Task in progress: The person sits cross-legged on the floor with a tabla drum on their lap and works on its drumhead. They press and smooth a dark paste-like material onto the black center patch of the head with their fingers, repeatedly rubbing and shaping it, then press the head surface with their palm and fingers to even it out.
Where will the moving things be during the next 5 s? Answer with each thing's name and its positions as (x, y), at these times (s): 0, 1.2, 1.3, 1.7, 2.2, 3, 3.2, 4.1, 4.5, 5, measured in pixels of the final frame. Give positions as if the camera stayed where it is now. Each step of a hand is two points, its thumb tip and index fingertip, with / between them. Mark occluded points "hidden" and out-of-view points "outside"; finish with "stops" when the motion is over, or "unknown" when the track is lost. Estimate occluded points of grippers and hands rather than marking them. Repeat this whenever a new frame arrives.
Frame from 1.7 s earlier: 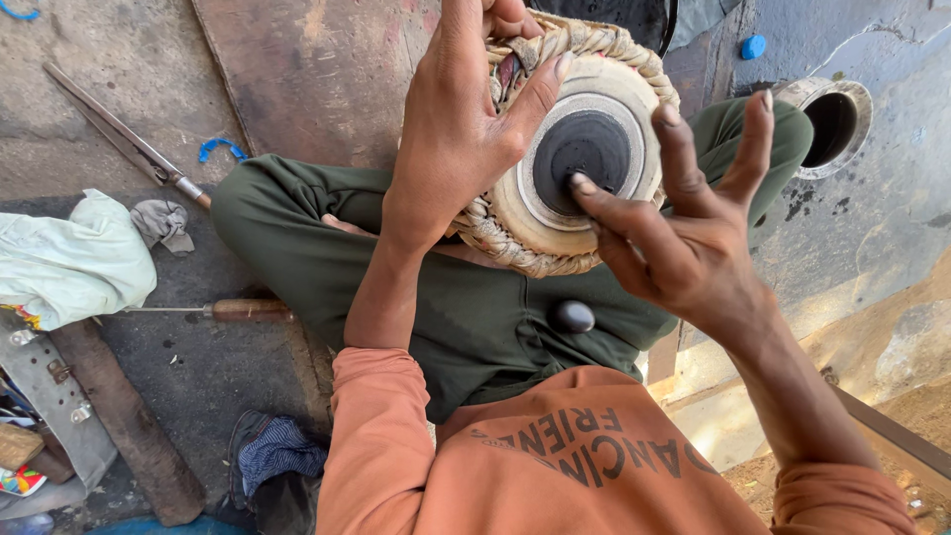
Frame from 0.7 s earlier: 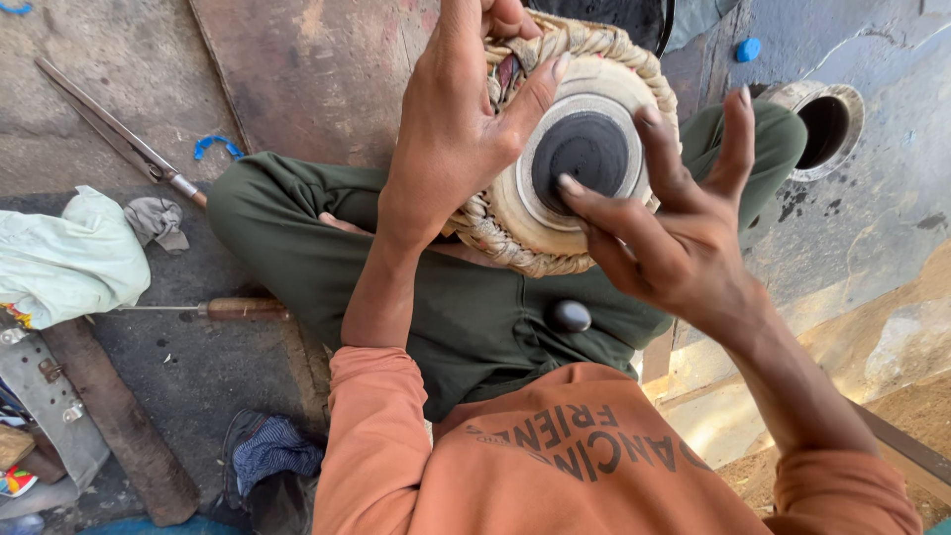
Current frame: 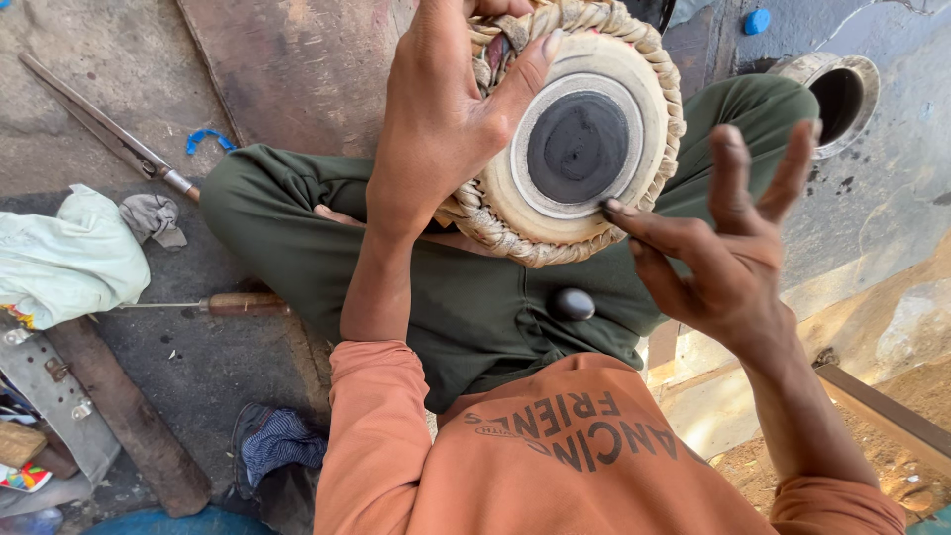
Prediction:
left hand: (552, 39)/(512, 2) (551, 58)/(512, 14) (555, 55)/(510, 13) (550, 67)/(510, 20) (560, 58)/(513, 16) (550, 63)/(507, 17) (551, 62)/(505, 25) (558, 59)/(509, 21) (557, 61)/(510, 26) (559, 64)/(509, 28)
right hand: (646, 235)/(627, 221) (628, 193)/(595, 167) (630, 191)/(605, 164) (620, 195)/(591, 166) (614, 190)/(598, 166) (603, 210)/(589, 192) (606, 208)/(585, 186) (616, 202)/(608, 177) (601, 217)/(579, 191) (592, 230)/(576, 201)

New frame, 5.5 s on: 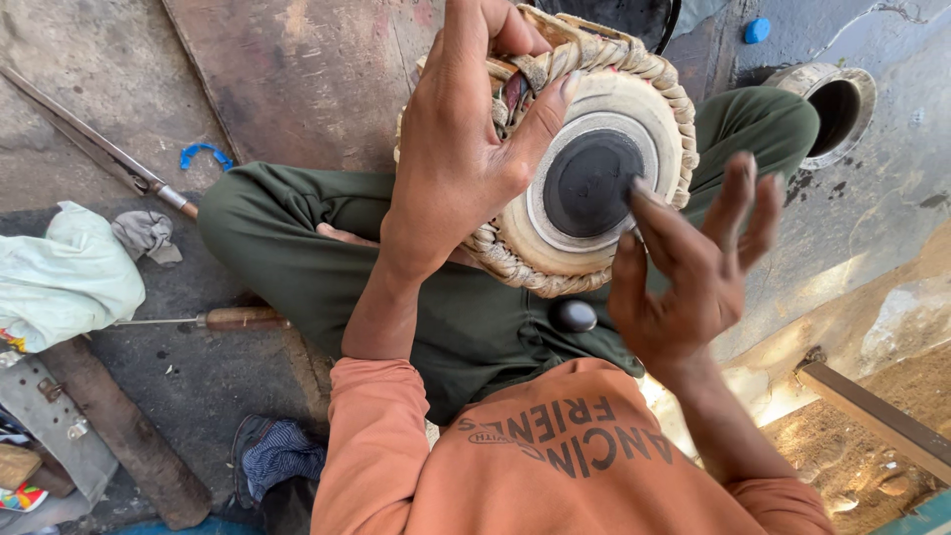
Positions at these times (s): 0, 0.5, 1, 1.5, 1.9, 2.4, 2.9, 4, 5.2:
left hand: (562, 86)/(514, 50) (517, 81)/(479, 40) (547, 91)/(541, 37) (554, 88)/(532, 49) (558, 80)/(528, 46) (555, 80)/(528, 49) (553, 80)/(523, 46) stops
right hand: (639, 209)/(650, 176) (694, 159)/(793, 100) (615, 215)/(585, 186) (638, 212)/(607, 170) (614, 216)/(584, 191) (615, 214)/(584, 186) (631, 197)/(612, 153) (597, 223)/(577, 190) (618, 201)/(601, 168)

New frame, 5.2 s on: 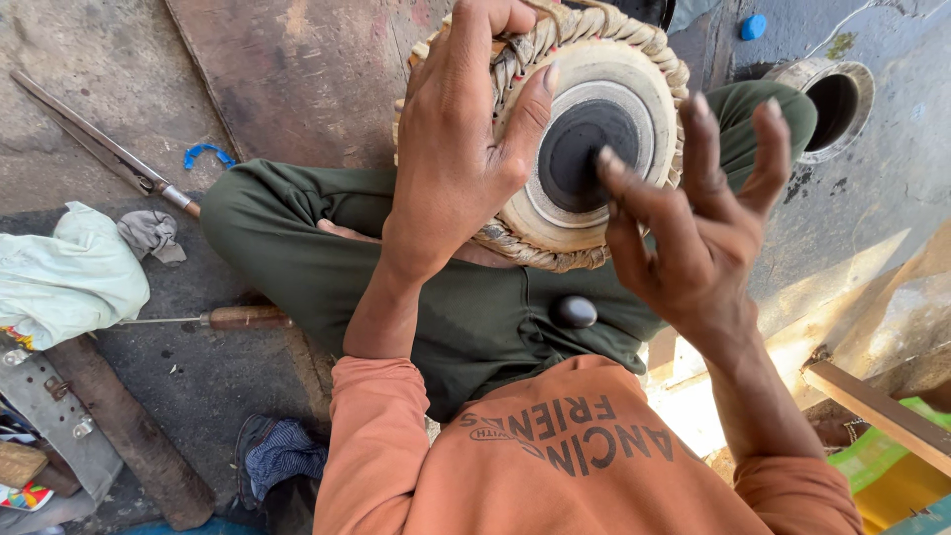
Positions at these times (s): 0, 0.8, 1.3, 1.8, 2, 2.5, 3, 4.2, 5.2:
left hand: (549, 76)/(515, 45) (551, 69)/(518, 37) (536, 81)/(516, 20) (529, 75)/(524, 18) (530, 73)/(519, 23) (554, 70)/(538, 23) (558, 66)/(551, 9) (562, 69)/(549, 11) (549, 75)/(538, 26)
right hand: (616, 196)/(599, 163) (646, 175)/(685, 130) (653, 175)/(639, 135) (621, 202)/(599, 167) (614, 200)/(587, 171) (629, 195)/(590, 174) (617, 211)/(594, 191) (632, 195)/(611, 177) (622, 191)/(597, 158)

